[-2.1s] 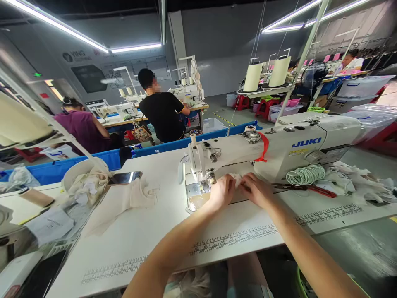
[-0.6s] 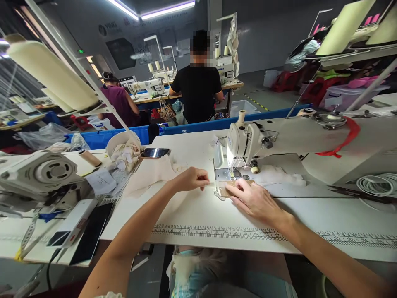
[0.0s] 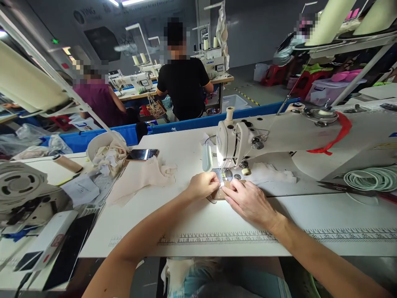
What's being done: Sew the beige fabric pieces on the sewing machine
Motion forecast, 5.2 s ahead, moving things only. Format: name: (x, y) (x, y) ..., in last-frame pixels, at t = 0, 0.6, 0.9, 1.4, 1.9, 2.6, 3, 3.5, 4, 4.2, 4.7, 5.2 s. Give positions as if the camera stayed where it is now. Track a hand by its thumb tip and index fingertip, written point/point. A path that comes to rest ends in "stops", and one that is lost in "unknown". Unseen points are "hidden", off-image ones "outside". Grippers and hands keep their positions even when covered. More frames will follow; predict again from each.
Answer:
small white fabric piece: (218, 194) (220, 194) (220, 194) (224, 194) (221, 187) (221, 186) (221, 185) (214, 182) (216, 184) (211, 192) (215, 192) (222, 197)
sheer beige fabric piece: (203, 197) (205, 199) (205, 199) (206, 203) (205, 197) (204, 195) (204, 193) (199, 190) (196, 202) (193, 205) (168, 213) (160, 198)
sheer beige fabric piece: hidden hidden hidden hidden hidden hidden hidden hidden hidden hidden (133, 181) (152, 176)
left hand: (217, 184)/(216, 187) (217, 183)/(217, 186) (217, 183)/(216, 186) (224, 199)/(227, 195) (222, 189)/(225, 186) (221, 188)/(225, 186) (221, 187)/(224, 186) (213, 178)/(214, 178) (211, 187)/(207, 193) (200, 186)/(199, 191) (169, 190)/(171, 188) (144, 174)/(144, 175)
right hand: (227, 194)/(226, 192) (234, 189)/(229, 188) (232, 191)/(224, 186) (229, 193)/(224, 189) (237, 181)/(234, 182) (235, 168)/(239, 177) (236, 171)/(239, 178) (239, 174)/(241, 181) (216, 188)/(222, 191) (220, 186)/(222, 191) (223, 186)/(223, 192) (239, 197)/(234, 200)

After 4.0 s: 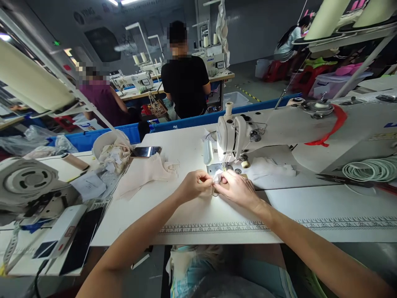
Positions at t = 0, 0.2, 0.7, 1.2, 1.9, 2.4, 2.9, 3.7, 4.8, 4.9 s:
small white fabric piece: (217, 178) (213, 186) (217, 186) (223, 190) (218, 187) (222, 186) (222, 186) (224, 187) (224, 180) (225, 181)
sheer beige fabric piece: (198, 195) (196, 198) (172, 207) (164, 191) stops
sheer beige fabric piece: hidden hidden (138, 176) (156, 171) (202, 198) (208, 199) (208, 199) (207, 198) (208, 192) (208, 193)
left hand: (212, 181)/(209, 187) (202, 179)/(201, 185) (173, 185)/(174, 183) (149, 169)/(149, 170) (217, 177)/(216, 182) (219, 179)/(218, 181) (219, 179)/(218, 181) (222, 195)/(225, 190) (224, 185)/(223, 185) (224, 185)/(223, 185)
right hand: (217, 183)/(223, 186) (221, 180)/(224, 185) (224, 180)/(224, 186) (239, 189)/(234, 193) (226, 193)/(219, 187) (235, 189)/(226, 185) (235, 185)/(226, 181) (233, 187)/(223, 181) (239, 164)/(241, 173) (238, 164)/(242, 174)

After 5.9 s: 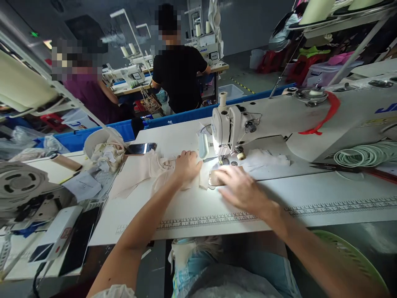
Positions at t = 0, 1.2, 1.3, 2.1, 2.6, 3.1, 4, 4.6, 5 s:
small white fabric piece: (204, 175) hidden hidden (252, 157) (244, 168) (216, 180) stops
sheer beige fabric piece: (166, 179) (174, 255) hidden hidden hidden hidden hidden hidden hidden
sheer beige fabric piece: (189, 179) (179, 250) hidden hidden hidden hidden hidden hidden hidden
sheer beige fabric piece: hidden (139, 173) (139, 173) (139, 173) (139, 173) (152, 168) (175, 177) (196, 183) (197, 183)
small white fabric piece: hidden hidden hidden (257, 156) (244, 168) (216, 180) stops
left hand: (199, 162)/(199, 162) (185, 263)/(188, 250) (199, 285)/(206, 268) (253, 154)/(253, 153) (232, 168)/(231, 173) (180, 172)/(182, 172) (199, 172)/(194, 176) (217, 171)/(213, 174) (215, 171)/(214, 173)
right hand: (217, 188)/(214, 176) (238, 260)/(234, 260) (252, 239)/(244, 238) (266, 156)/(264, 159) (268, 160)/(266, 163) (271, 157)/(269, 156) (224, 184)/(222, 182) (226, 180)/(224, 180) (226, 179)/(223, 179)

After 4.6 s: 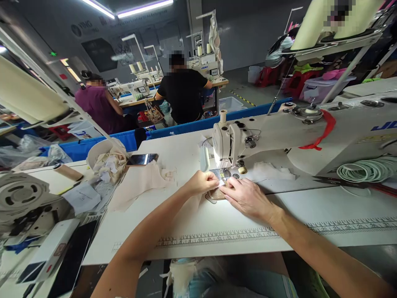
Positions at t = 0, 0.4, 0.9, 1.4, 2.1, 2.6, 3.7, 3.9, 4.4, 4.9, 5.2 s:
small white fabric piece: (216, 193) (217, 192) (218, 191) (218, 192) (221, 191) (222, 187) (222, 185) (218, 185) (214, 187) (204, 194) (209, 192)
sheer beige fabric piece: (197, 196) (199, 196) (197, 196) (198, 196) (201, 199) (204, 196) (204, 193) (202, 192) (196, 205) (185, 221) (190, 223)
small white fabric piece: (216, 193) (217, 192) (218, 191) (218, 192) (221, 191) (222, 187) (222, 185) (218, 185) (214, 187) (204, 194) (209, 192)
left hand: (218, 184)/(215, 187) (217, 183)/(216, 185) (218, 183)/(215, 184) (220, 183)/(216, 184) (220, 197)/(225, 193) (222, 188)/(223, 188) (222, 187)/(221, 188) (217, 182)/(220, 182) (210, 187)/(206, 195) (193, 189)/(192, 192) (196, 194)/(196, 196)
right hand: (228, 193)/(226, 193) (228, 192)/(225, 192) (232, 191)/(229, 192) (229, 192)/(223, 188) (228, 193)/(224, 190) (237, 180)/(231, 179) (235, 169)/(240, 178) (238, 171)/(242, 180) (214, 193)/(220, 190) (212, 194)/(218, 198) (209, 197)/(212, 188)

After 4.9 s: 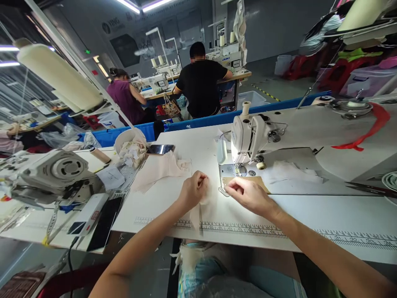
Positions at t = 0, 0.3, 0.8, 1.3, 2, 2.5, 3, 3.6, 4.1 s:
small white fabric piece: (217, 186) (222, 185) (225, 188) (232, 188) (230, 188) (233, 187) (236, 187) (239, 185) (236, 182)
sheer beige fabric piece: (198, 207) (203, 210) (176, 207) (176, 186) stops
small white fabric piece: (217, 186) (222, 185) (225, 188) (232, 188) (230, 188) (233, 187) (236, 187) (239, 185) (236, 182)
sheer beige fabric piece: (158, 170) (158, 170) (158, 170) (164, 169) (186, 179) (216, 195) (217, 195) (218, 192) (217, 190)
left hand: (207, 179)/(206, 183) (210, 185)/(210, 186) (188, 188)/(186, 192) (179, 171)/(181, 173) (197, 175)/(198, 180) (231, 179)/(231, 181) (233, 180)/(231, 181) (233, 186)/(238, 186) (236, 189)/(235, 188)
right hand: (226, 186)/(231, 192) (222, 189)/(226, 182) (232, 184)/(236, 189) (249, 180)/(249, 185) (242, 190)/(238, 189) (243, 188)/(237, 186) (248, 185)/(244, 185) (245, 187)/(242, 188) (253, 179)/(245, 177)

